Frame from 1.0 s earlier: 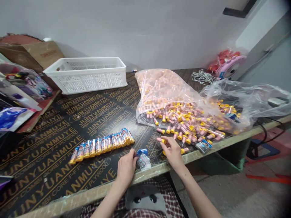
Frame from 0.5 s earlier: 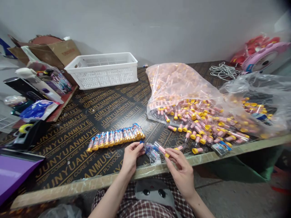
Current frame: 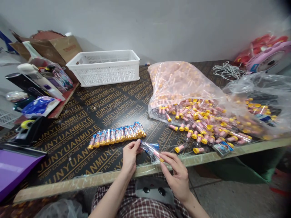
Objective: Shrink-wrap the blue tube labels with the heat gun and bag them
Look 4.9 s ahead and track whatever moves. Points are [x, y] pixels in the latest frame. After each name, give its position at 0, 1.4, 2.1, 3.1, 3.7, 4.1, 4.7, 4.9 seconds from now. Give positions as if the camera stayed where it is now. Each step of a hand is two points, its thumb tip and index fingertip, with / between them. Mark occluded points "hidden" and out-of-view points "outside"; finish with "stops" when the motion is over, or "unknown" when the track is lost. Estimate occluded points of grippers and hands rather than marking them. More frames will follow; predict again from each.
blue and clear label sleeve: [148, 148] [152, 154] hidden hidden hidden hidden hidden hidden
pink tube with yellow cap: [180, 148] [180, 148] [179, 148] [169, 148] [158, 154] [156, 157] [159, 165] [158, 165]
blue and clear label sleeve: hidden hidden [150, 150] [150, 143] [149, 148] [153, 151] [155, 156] [155, 156]
left hand: [141, 140]/[142, 145] [152, 148]/[148, 148] [148, 142]/[143, 146] [149, 144]/[147, 143] [142, 141]/[144, 145] [154, 151]/[154, 148] [161, 160]/[160, 162] [160, 160]/[160, 162]
right hand: [164, 163]/[159, 154] [161, 165]/[166, 141] [178, 148]/[173, 139] [175, 156]/[172, 148] [165, 163]/[162, 155] [163, 164]/[159, 150] [162, 174]/[161, 148] [162, 174]/[161, 148]

